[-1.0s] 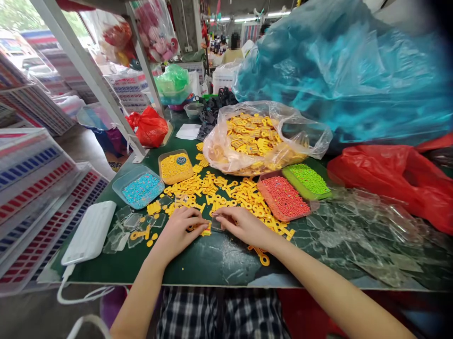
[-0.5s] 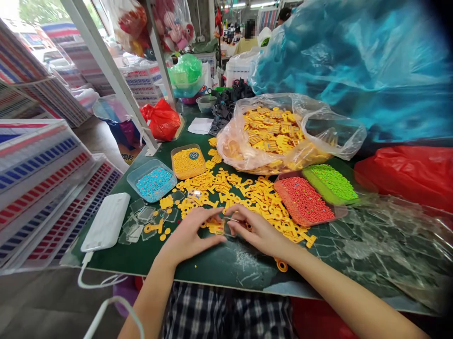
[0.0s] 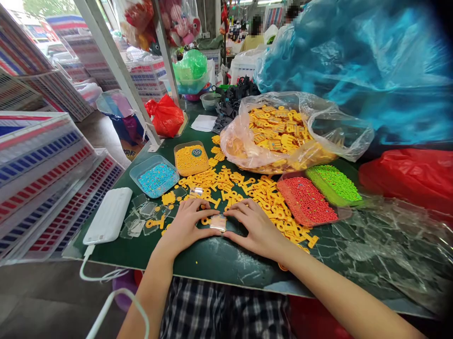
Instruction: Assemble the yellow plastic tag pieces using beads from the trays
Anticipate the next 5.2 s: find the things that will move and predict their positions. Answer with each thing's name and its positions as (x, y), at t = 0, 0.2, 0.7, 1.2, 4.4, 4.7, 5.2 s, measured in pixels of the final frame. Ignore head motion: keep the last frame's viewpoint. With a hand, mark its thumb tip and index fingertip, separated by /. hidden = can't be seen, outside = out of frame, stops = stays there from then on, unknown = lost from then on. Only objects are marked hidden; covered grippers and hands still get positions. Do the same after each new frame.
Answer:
left hand: (219, 232)/(220, 215) (219, 233)/(221, 216) (217, 231)/(219, 215) (215, 230)/(217, 217) (207, 203)/(212, 201) (209, 205)/(211, 201) (213, 207)/(212, 203)

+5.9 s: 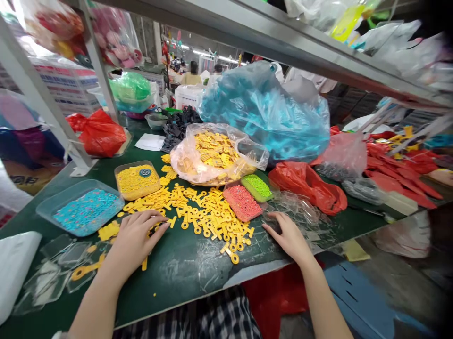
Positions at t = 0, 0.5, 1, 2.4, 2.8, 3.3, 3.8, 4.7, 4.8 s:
yellow plastic tag piece: hidden hidden hidden (200, 199) (206, 199) (178, 247) (186, 231) (184, 237) (182, 241)
left hand: (167, 224)/(167, 223) (150, 216)/(151, 216) (160, 214)/(163, 214) (175, 198)/(178, 198) (184, 206)/(184, 213) (178, 210)/(183, 213) (184, 229)/(184, 228) (189, 233)/(181, 231) (188, 235)/(179, 233)
right hand: (265, 224)/(267, 216) (226, 217)/(222, 211) (191, 215)/(194, 215) (198, 201)/(202, 198) (199, 198)/(198, 197) (180, 247)/(181, 253) (184, 235)/(184, 227) (186, 241)/(184, 230) (186, 243)/(185, 235)

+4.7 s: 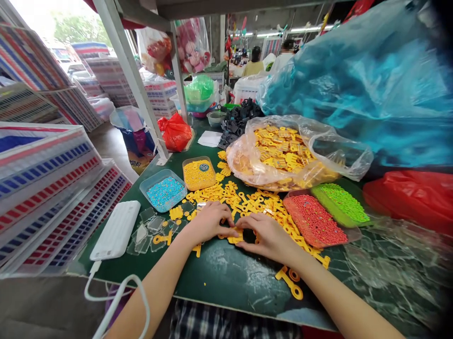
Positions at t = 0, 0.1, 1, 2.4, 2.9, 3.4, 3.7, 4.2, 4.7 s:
yellow plastic tag piece: (234, 237) (232, 240) (233, 222) stops
left hand: (239, 235)/(231, 229) (238, 236)/(229, 230) (194, 182)/(194, 183) (163, 186)/(169, 185) (174, 192)/(179, 194) (178, 194)/(175, 194) (179, 200)/(175, 200) (228, 197)/(223, 199) (241, 215)/(239, 214)
right hand: (236, 242)/(235, 230) (236, 244)/(235, 236) (237, 226)/(229, 220) (239, 224)/(232, 222) (240, 225)/(231, 221) (239, 225)/(231, 221) (239, 225)/(231, 221) (238, 224)/(237, 214) (238, 224)/(240, 216)

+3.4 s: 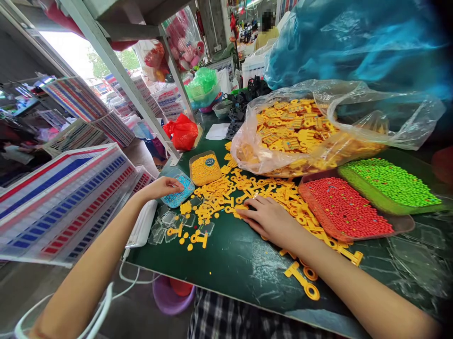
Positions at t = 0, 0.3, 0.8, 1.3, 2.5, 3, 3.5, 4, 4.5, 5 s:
left hand: (184, 190)/(184, 190) (187, 196)/(185, 196) (227, 189)/(225, 192) (246, 206)/(246, 206) (177, 176)/(175, 180) (209, 164)/(204, 166) (211, 166)/(206, 168) (245, 194)/(243, 197) (247, 205)/(246, 208) (242, 200)/(242, 204)
right hand: (245, 217)/(237, 213) (244, 217)/(236, 213) (242, 216)/(241, 206) (244, 216)/(247, 208) (243, 217)/(247, 210) (244, 218)/(249, 210) (243, 217)/(251, 209) (243, 217)/(249, 208) (244, 216)/(248, 211) (244, 217)/(249, 212)

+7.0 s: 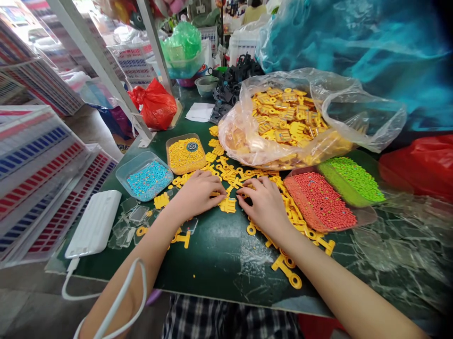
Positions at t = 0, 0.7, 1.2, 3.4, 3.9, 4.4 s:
left hand: (226, 195)/(222, 197) (223, 196)/(220, 201) (229, 199)/(224, 203) (326, 190)/(319, 194) (230, 204)/(231, 207) (236, 206)/(235, 211)
right hand: (239, 194)/(238, 197) (231, 202)/(232, 205) (232, 201)/(233, 205) (236, 194)/(238, 191) (234, 216)/(235, 212) (234, 216)/(238, 214)

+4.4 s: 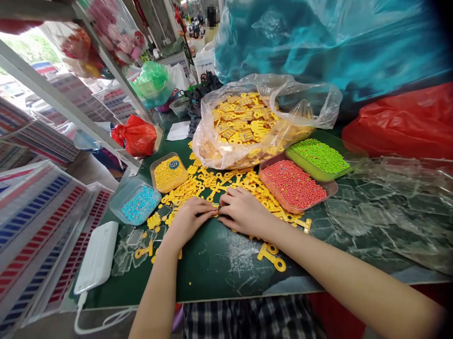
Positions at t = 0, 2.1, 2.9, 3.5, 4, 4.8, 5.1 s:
right hand: (218, 220)/(223, 217) (289, 142)/(277, 146) (317, 154)/(325, 147) (324, 160)/(329, 157) unknown

